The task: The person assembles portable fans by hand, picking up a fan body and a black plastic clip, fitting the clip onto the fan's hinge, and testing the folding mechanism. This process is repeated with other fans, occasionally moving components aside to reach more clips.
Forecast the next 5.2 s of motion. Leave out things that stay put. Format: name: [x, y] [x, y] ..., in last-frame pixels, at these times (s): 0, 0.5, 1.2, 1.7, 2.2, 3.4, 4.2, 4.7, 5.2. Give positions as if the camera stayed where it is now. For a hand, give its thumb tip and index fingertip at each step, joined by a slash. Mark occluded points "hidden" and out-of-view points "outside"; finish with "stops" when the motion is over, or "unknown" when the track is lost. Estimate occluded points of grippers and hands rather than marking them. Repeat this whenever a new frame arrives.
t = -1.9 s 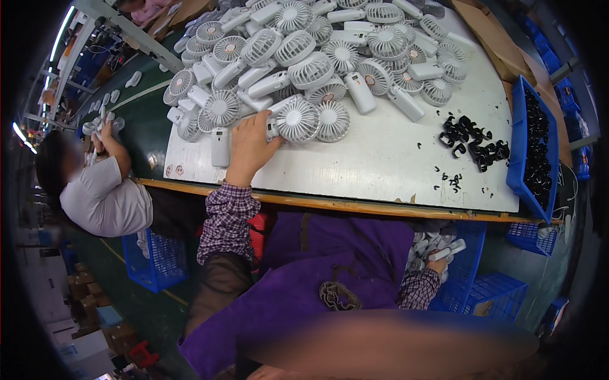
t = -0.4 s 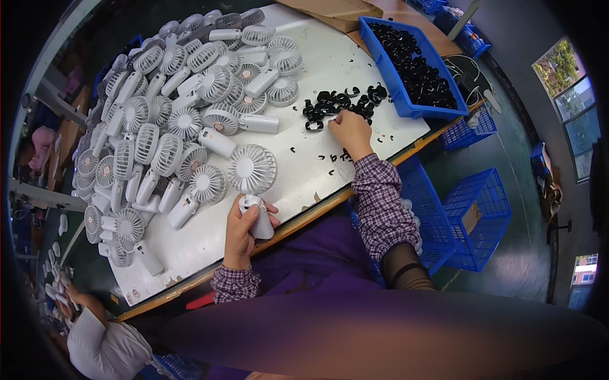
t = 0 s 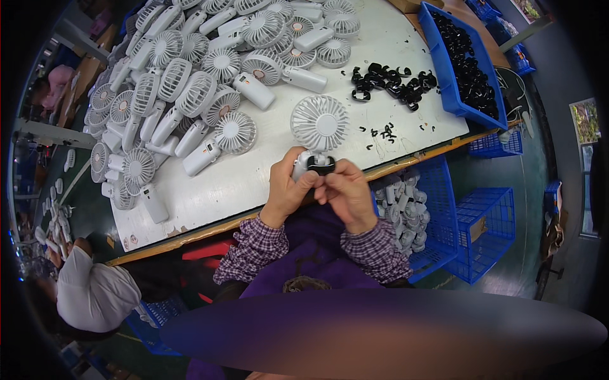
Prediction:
white portable fan: [314, 141] [314, 151] [333, 153] [342, 168] hidden hidden hidden hidden hidden
white portable fan: [223, 142] [223, 142] [223, 142] [223, 142] [223, 142] [310, 171] [300, 138] [306, 150] [329, 156]
black plastic clip: [321, 166] [307, 174] [329, 163] [337, 177] hidden hidden hidden hidden hidden
black plastic clip: hidden hidden hidden hidden hidden hidden [306, 163] [298, 172] [323, 167]
left hand: [317, 172]/[310, 157] [312, 174]/[308, 173] [320, 176]/[340, 189] [326, 187]/[348, 201] [284, 188]/[290, 193] [310, 186]/[301, 186] [300, 167]/[297, 159] [305, 167]/[299, 171] [313, 174]/[335, 189]
right hand: [331, 174]/[333, 174] [344, 173]/[341, 172] [348, 140]/[342, 125] [356, 178]/[336, 160] [393, 240]/[397, 234] [314, 151]/[315, 138] [321, 170]/[321, 168] [318, 187]/[317, 189] [335, 135]/[337, 120]

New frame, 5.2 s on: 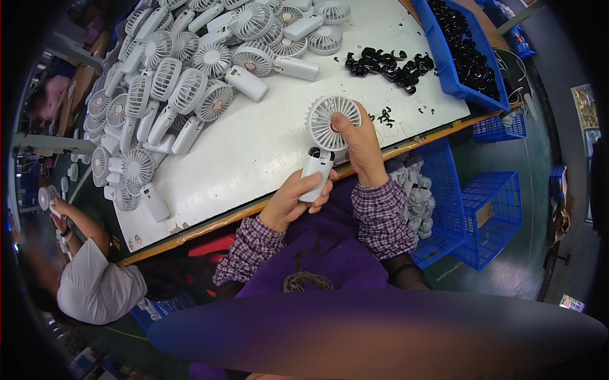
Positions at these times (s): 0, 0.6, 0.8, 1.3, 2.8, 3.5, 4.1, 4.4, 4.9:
white portable fan: [326, 142] [386, 183] [424, 197] hidden hidden hidden hidden hidden hidden
white portable fan: [144, 181] [144, 181] [144, 181] [146, 177] [308, 158] [309, 135] [317, 141] [320, 145] [335, 143]
black plastic clip: hidden hidden hidden hidden [407, 84] [315, 159] [310, 158] [309, 167] [329, 153]
left hand: [310, 161]/[334, 176] [334, 195]/[344, 202] [198, 195]/[197, 196] [164, 180]/[147, 188] [303, 172]/[302, 173] [318, 165]/[308, 154] [317, 162]/[309, 161] [311, 160]/[312, 164] [319, 171]/[342, 181]
right hand: [331, 120]/[332, 105] [395, 185]/[381, 164] [427, 196]/[419, 191] [413, 187]/[409, 184] [407, 90]/[409, 88] [317, 171]/[309, 176] [327, 167]/[326, 173] [334, 170]/[332, 166] [355, 131]/[343, 114]

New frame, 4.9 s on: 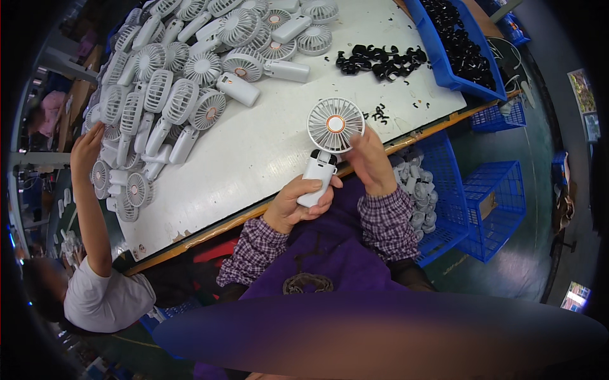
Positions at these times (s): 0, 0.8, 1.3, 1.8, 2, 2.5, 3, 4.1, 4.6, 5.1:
white portable fan: [129, 123] [130, 129] [130, 128] [286, 168] [314, 177] [298, 167] [294, 161] [293, 139] [303, 149] [314, 148]
black plastic clip: hidden hidden hidden hidden hidden hidden [354, 63] [299, 163] [298, 172] [312, 159]
left hand: [314, 175]/[338, 184] [138, 148]/[126, 140] [132, 142]/[123, 133] [287, 180]/[270, 162] [321, 192]/[304, 173] [293, 173]/[295, 183] [291, 175]/[293, 176] [308, 165]/[300, 161] [304, 167]/[303, 167] [303, 171]/[330, 185]
right hand: [347, 134]/[336, 117] [420, 194]/[412, 193] [413, 178]/[413, 178] [361, 154]/[362, 131] [320, 164]/[323, 140] [360, 87]/[359, 81] [358, 73]/[358, 71] [312, 172]/[312, 173] [328, 170]/[327, 166] [322, 133]/[321, 115]

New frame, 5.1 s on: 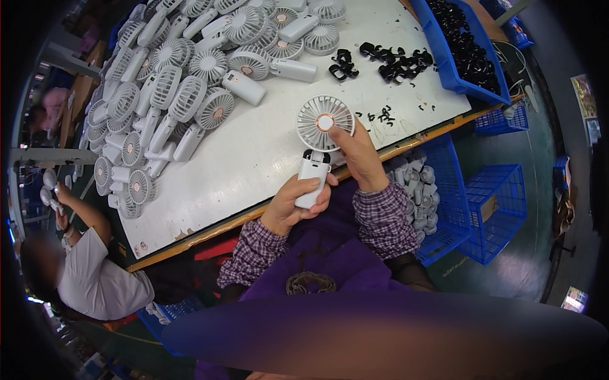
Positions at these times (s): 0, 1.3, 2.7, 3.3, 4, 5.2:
white portable fan: [179, 111] [194, 116] [284, 144] [291, 129] [324, 152] [411, 199]
white portable fan: [160, 98] [160, 98] [160, 98] [160, 98] [160, 98] [174, 113]
black plastic clip: hidden hidden [334, 69] [298, 151] [317, 166] hidden
left hand: [308, 168]/[334, 182] [189, 142]/[173, 133] [284, 159]/[290, 160] [299, 157]/[295, 151] [306, 144]/[331, 175] [174, 136]/[161, 121]
right hand: [328, 131]/[326, 112] [408, 184]/[407, 183] [330, 76]/[336, 71] [310, 161]/[311, 160] [332, 136]/[329, 104] [420, 192]/[417, 192]

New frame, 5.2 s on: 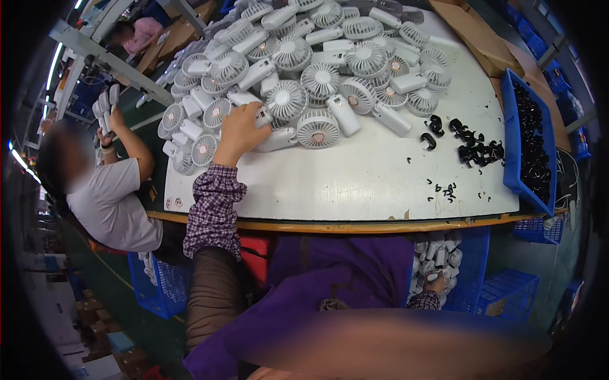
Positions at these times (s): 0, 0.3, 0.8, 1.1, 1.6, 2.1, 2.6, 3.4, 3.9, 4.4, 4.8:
white portable fan: [275, 106] [289, 129] [398, 215] [375, 178] [384, 167] [387, 188] [402, 207] [409, 197] [435, 232] [436, 275] hidden
white portable fan: [303, 133] [303, 133] [303, 133] [303, 133] [303, 133] [303, 133] [303, 133] [303, 133] [303, 133] [294, 134] [373, 173]
black plastic clip: [428, 141] [428, 141] [428, 141] [431, 141] [383, 189] [372, 205] [385, 214] [399, 206] [422, 238] hidden hidden
left hand: [264, 125]/[257, 106] [293, 156]/[284, 131] [383, 227]/[373, 227] [341, 178]/[353, 190] [377, 194]/[372, 181] [374, 207]/[369, 202] [382, 196]/[390, 230] [382, 214]/[402, 235] [396, 237]/[399, 244] [281, 146]/[276, 126] [360, 190]/[346, 162]
right hand: [444, 271]/[441, 271] [456, 250]/[454, 243] [404, 199]/[408, 186] [439, 154]/[439, 141] [396, 196]/[388, 193] [385, 213]/[387, 215] [408, 205]/[417, 178] [416, 207]/[387, 194] [438, 249]/[433, 218] [427, 282]/[431, 281] [463, 240]/[457, 234]

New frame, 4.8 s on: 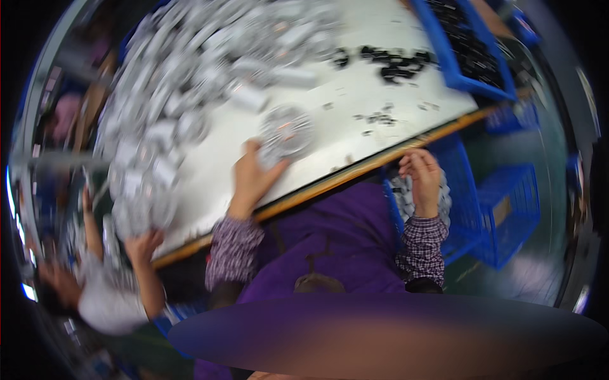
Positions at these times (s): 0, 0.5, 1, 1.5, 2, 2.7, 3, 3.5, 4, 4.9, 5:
white portable fan: [277, 142] [298, 168] [315, 156] [274, 142] [272, 132] [263, 150] [268, 155] [289, 164] [328, 156] [410, 197] [409, 195]
black plastic clip: hidden hidden hidden [327, 69] [285, 155] [276, 165] [277, 170] [292, 178] hidden hidden hidden
left hand: [281, 162]/[256, 145] [300, 192]/[303, 176] [319, 175]/[310, 168] [278, 160]/[283, 157] [293, 162]/[283, 151] [283, 165]/[279, 166] [280, 169]/[278, 171] [287, 161]/[317, 185] [301, 190]/[327, 198] [198, 187]/[186, 167] [202, 187]/[189, 168]
right hand: [411, 154]/[403, 152] [309, 153]/[305, 131] [324, 141]/[321, 122] [335, 74]/[332, 68] [299, 156]/[300, 156] [306, 162]/[299, 147] [292, 167]/[282, 157] [299, 141]/[294, 123] [328, 170]/[306, 154] [420, 188]/[419, 189] [421, 184]/[420, 184]

